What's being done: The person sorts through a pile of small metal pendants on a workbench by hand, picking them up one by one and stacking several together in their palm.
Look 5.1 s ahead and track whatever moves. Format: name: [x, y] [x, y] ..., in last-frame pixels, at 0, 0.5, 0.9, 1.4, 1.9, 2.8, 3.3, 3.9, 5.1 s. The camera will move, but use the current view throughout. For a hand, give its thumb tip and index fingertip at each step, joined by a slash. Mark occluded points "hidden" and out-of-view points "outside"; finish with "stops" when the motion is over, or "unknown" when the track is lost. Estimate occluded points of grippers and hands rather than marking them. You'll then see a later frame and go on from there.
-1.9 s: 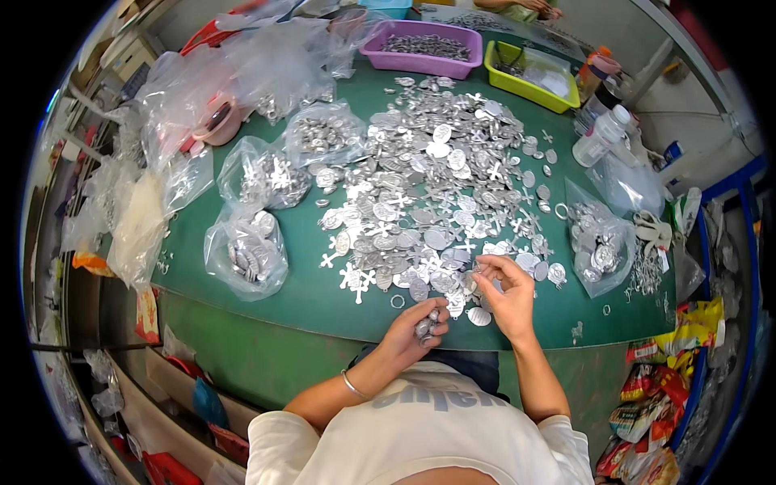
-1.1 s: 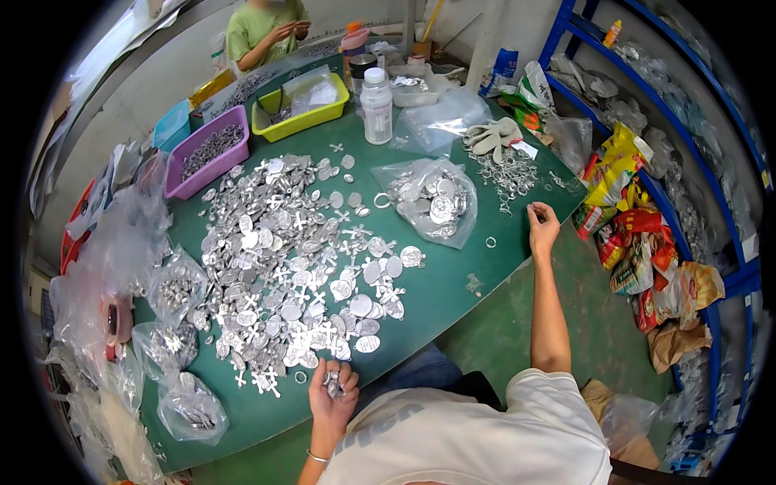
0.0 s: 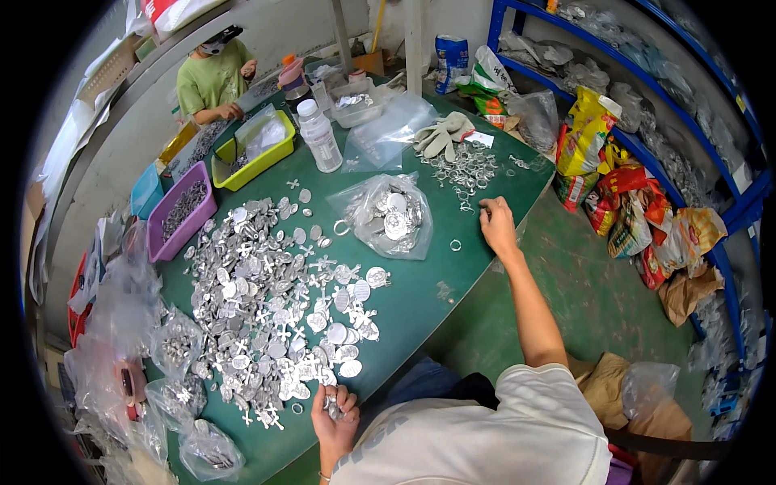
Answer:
handful of small silver pendants: [332, 407] [336, 405] [342, 408] [349, 412] [366, 395] [336, 400] [336, 403] [335, 411] [341, 418]
silver metal ring: [481, 207] [493, 211] [498, 210] hidden hidden [333, 396] [332, 401] [330, 397] [498, 200]
left hand: [320, 385]/[328, 395] [322, 386]/[332, 388] [328, 388]/[339, 394] [338, 387]/[348, 400] [350, 368]/[368, 380] [345, 390]/[354, 387] [344, 394]/[351, 390] [342, 398]/[352, 394] [351, 401]/[357, 401]
right hand: [483, 210]/[482, 207] [493, 214]/[495, 209] [500, 214]/[499, 208] [495, 206]/[489, 199] [487, 186]/[486, 178] [355, 378]/[333, 380] [355, 391]/[334, 386] [353, 385]/[339, 380] [495, 202]/[499, 195]

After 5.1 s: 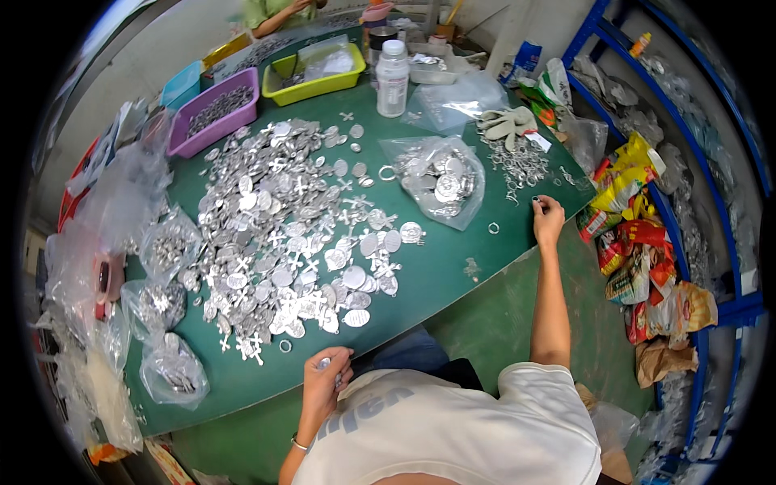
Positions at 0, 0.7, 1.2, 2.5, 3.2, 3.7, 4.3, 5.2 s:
handful of small silver pendants: [330, 369] [335, 364] [338, 363] [320, 375] [304, 379] [301, 378] [298, 373] [305, 376]
silver metal ring: [493, 228] [495, 231] [562, 206] [554, 201] stops
silver metal ring: [285, 346] [285, 346] [285, 346] [285, 346] [285, 346] [285, 346] [285, 346] [302, 334]
left hand: [346, 353]/[351, 354] [351, 347]/[357, 350] [355, 348]/[360, 351] [319, 348]/[333, 362] [303, 355]/[319, 366] [299, 354]/[316, 366] [286, 350]/[301, 346] [296, 352]/[311, 352]
right hand: [534, 203]/[539, 199] [485, 238]/[488, 227] [553, 207]/[560, 196] [306, 314]/[290, 298] [279, 334]/[265, 323] [273, 279]/[269, 273] [291, 270]/[283, 271] [319, 336]/[318, 322]

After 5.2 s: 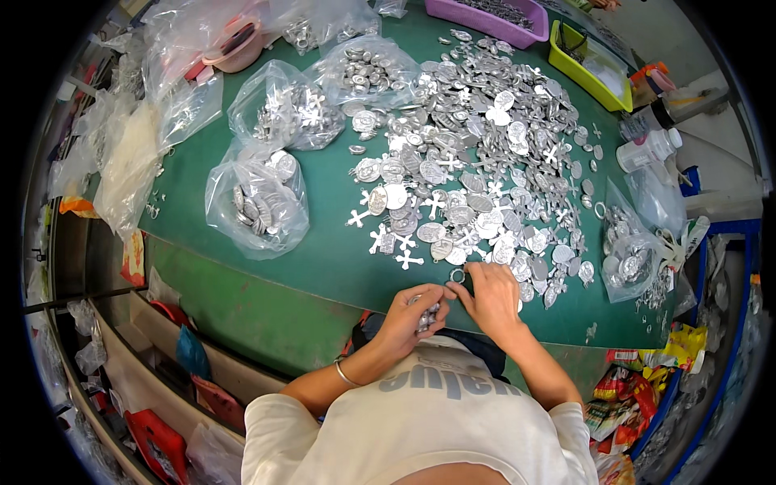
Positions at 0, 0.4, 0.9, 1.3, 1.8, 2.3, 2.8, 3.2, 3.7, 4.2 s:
handful of small silver pendants: [427, 316] [421, 315] [431, 319] [436, 319] [440, 320] [440, 320] [439, 320] [438, 319] [440, 320] [453, 319]
silver metal ring: [457, 276] [569, 287] [634, 310] [642, 285] stops
right hand: [455, 285]/[469, 273] [556, 293]/[563, 283] [622, 309]/[628, 310] [629, 282]/[636, 283] [629, 304]/[629, 306] [632, 299]/[634, 305] [633, 301]/[636, 306] [635, 320]/[638, 321] [638, 317]/[641, 319] [606, 312]/[607, 281]

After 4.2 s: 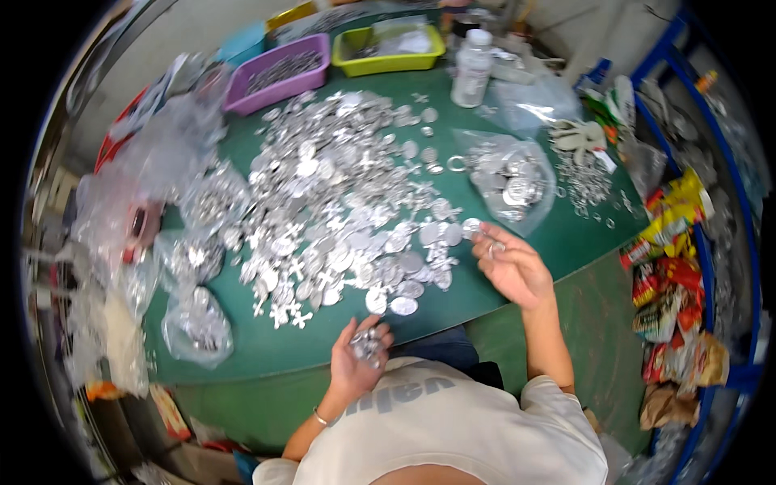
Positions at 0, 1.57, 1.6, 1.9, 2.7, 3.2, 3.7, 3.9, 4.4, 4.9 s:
handful of small silver pendants: [366, 347] [350, 338] [349, 341] [353, 343] [367, 345] [368, 348] [337, 334] [334, 337] [229, 307] [234, 186]
silver metal ring: [495, 249] [494, 250] [518, 240] [585, 227] [610, 221] [595, 224] hidden hidden hidden hidden
left hand: [349, 320]/[370, 317] [363, 320]/[371, 317] [361, 321]/[369, 318] [361, 322]/[370, 321] [378, 327]/[385, 325] [350, 323]/[377, 322] [316, 318]/[331, 296] [320, 318]/[331, 310] [211, 299]/[215, 289] [217, 184]/[221, 183]
right hand: [501, 255]/[483, 226] [496, 250]/[493, 244] [518, 239]/[516, 234] [583, 226]/[585, 225] [613, 221]/[616, 217] [377, 309]/[350, 278] [377, 273]/[363, 251] [382, 268]/[370, 247] [387, 266]/[376, 245] [390, 263]/[382, 242]

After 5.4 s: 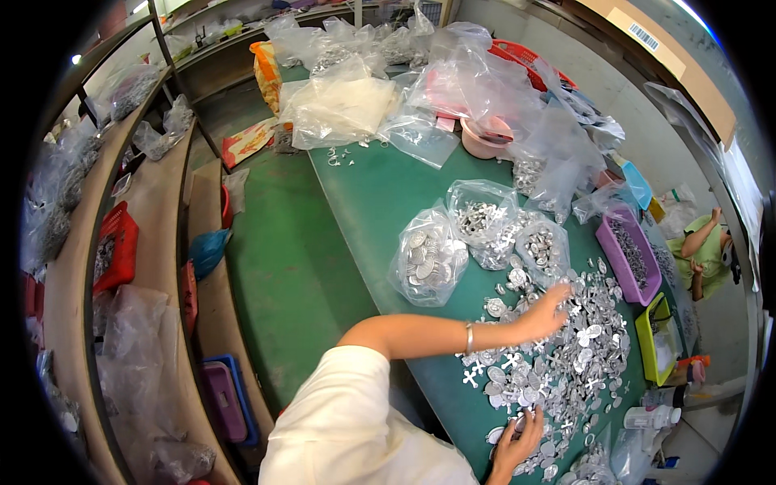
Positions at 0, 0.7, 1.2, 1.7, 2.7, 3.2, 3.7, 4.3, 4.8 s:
left hand: [560, 315]/[570, 288] [484, 413]/[510, 385] [475, 409]/[499, 410] [472, 391]/[492, 387] [487, 392]/[501, 387] [465, 399]/[490, 403] [469, 375]/[483, 370] [480, 358]/[492, 352] [472, 365]/[487, 355]
right hand: [512, 424]/[528, 413] [495, 422]/[514, 406] [498, 428]/[501, 426] [504, 432]/[508, 426] [482, 428]/[494, 412] [525, 435]/[525, 429] [522, 429]/[532, 420] [494, 403]/[507, 391] [487, 398]/[495, 387]

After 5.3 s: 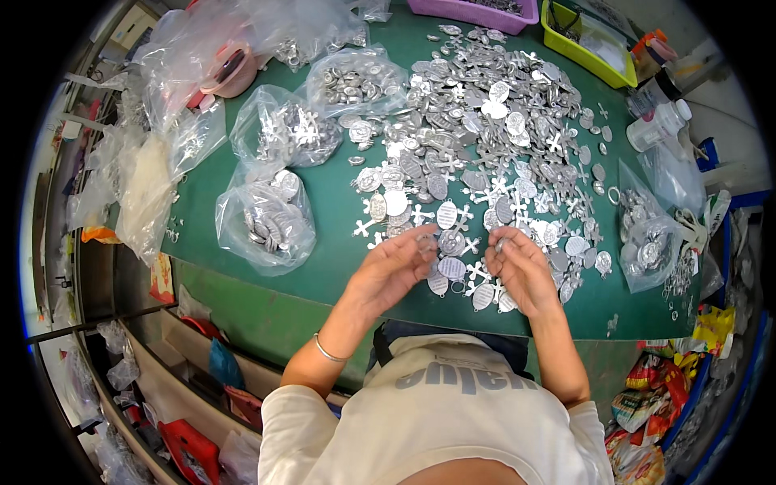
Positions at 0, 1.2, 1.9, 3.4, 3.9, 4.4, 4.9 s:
thin wire ring: [458, 286] [606, 267] hidden hidden [616, 285] stops
clump of silver medals and crosses: hidden hidden [524, 134] [525, 158] [488, 219] hidden hidden
left hand: [410, 244]/[435, 228] [451, 278]/[461, 248] [500, 158]/[513, 114] [507, 173]/[511, 138] [482, 232]/[479, 198] [498, 195]/[508, 171] [477, 191]/[492, 164]
right hand: [505, 241]/[495, 231] [611, 268]/[607, 264] [524, 159]/[558, 121] [522, 175]/[535, 136] [501, 240]/[500, 207] [553, 198]/[557, 180] [588, 212]/[590, 202]

